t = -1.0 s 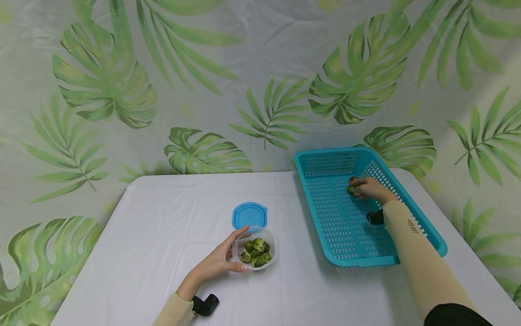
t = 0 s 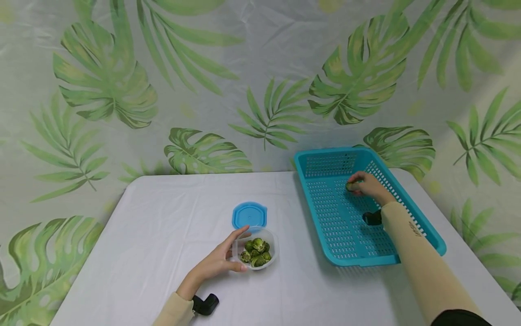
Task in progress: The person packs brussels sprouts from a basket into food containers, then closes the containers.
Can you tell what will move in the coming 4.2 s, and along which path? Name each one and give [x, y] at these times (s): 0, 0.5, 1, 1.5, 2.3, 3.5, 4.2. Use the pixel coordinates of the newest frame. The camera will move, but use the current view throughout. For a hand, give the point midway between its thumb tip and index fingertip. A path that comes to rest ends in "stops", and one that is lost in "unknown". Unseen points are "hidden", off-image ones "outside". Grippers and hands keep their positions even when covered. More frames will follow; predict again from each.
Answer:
green brussels sprout: [350, 187] [345, 180] [334, 181] [318, 186] [294, 203] [265, 226] [255, 240]
right hand: [349, 184] [345, 177] [335, 178] [320, 183] [297, 200] [269, 222] [261, 235]

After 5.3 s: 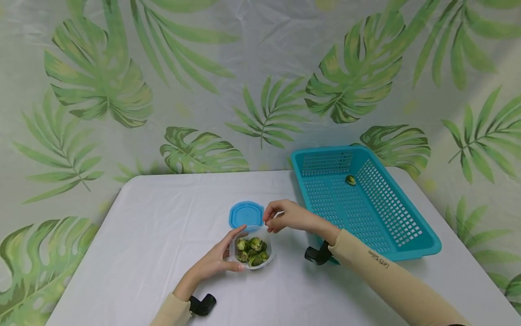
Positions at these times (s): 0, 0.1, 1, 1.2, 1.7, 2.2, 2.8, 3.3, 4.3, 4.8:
right hand: [270, 222] [274, 218] [304, 193] [310, 188] [324, 178] [340, 170] [347, 169] [353, 175] [348, 180] [344, 177]

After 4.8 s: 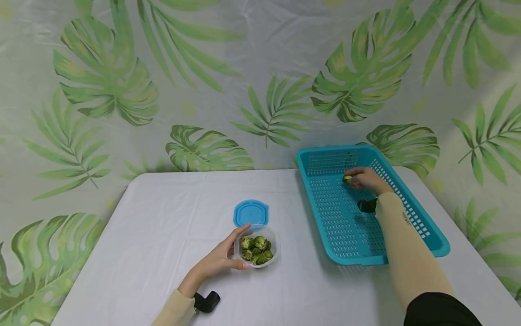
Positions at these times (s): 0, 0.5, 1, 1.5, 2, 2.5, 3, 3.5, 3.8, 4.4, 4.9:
green brussels sprout: [347, 179] [345, 175] [348, 175] [344, 176] [333, 180] [320, 187] [305, 194] [291, 212] [285, 218] [273, 233] [270, 246]
right hand: [350, 176] [348, 172] [348, 171] [345, 173] [334, 177] [321, 185] [307, 192] [293, 211] [285, 218] [273, 231] [270, 245]

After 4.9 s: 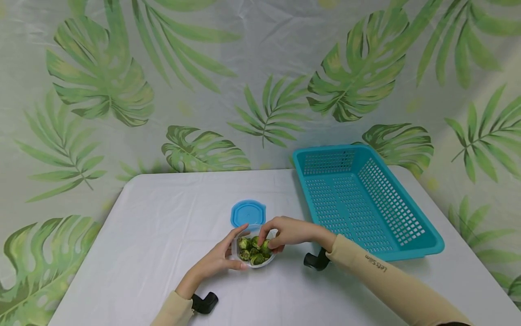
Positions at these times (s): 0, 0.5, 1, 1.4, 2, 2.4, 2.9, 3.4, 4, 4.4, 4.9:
blue plastic lid: [248, 214] [248, 214] [248, 214] [248, 214] [248, 214] [248, 214] [250, 214] [254, 205] [255, 213] [256, 224] [256, 240]
left hand: [251, 241] [251, 241] [251, 240] [245, 220] [238, 209] [238, 208] [239, 207] [241, 199] [245, 209] [245, 220] [247, 235]
right hand: [268, 245] [269, 234] [272, 219] [273, 207] [270, 203] [271, 206] [270, 207] [275, 199] [276, 205] [275, 215] [274, 227]

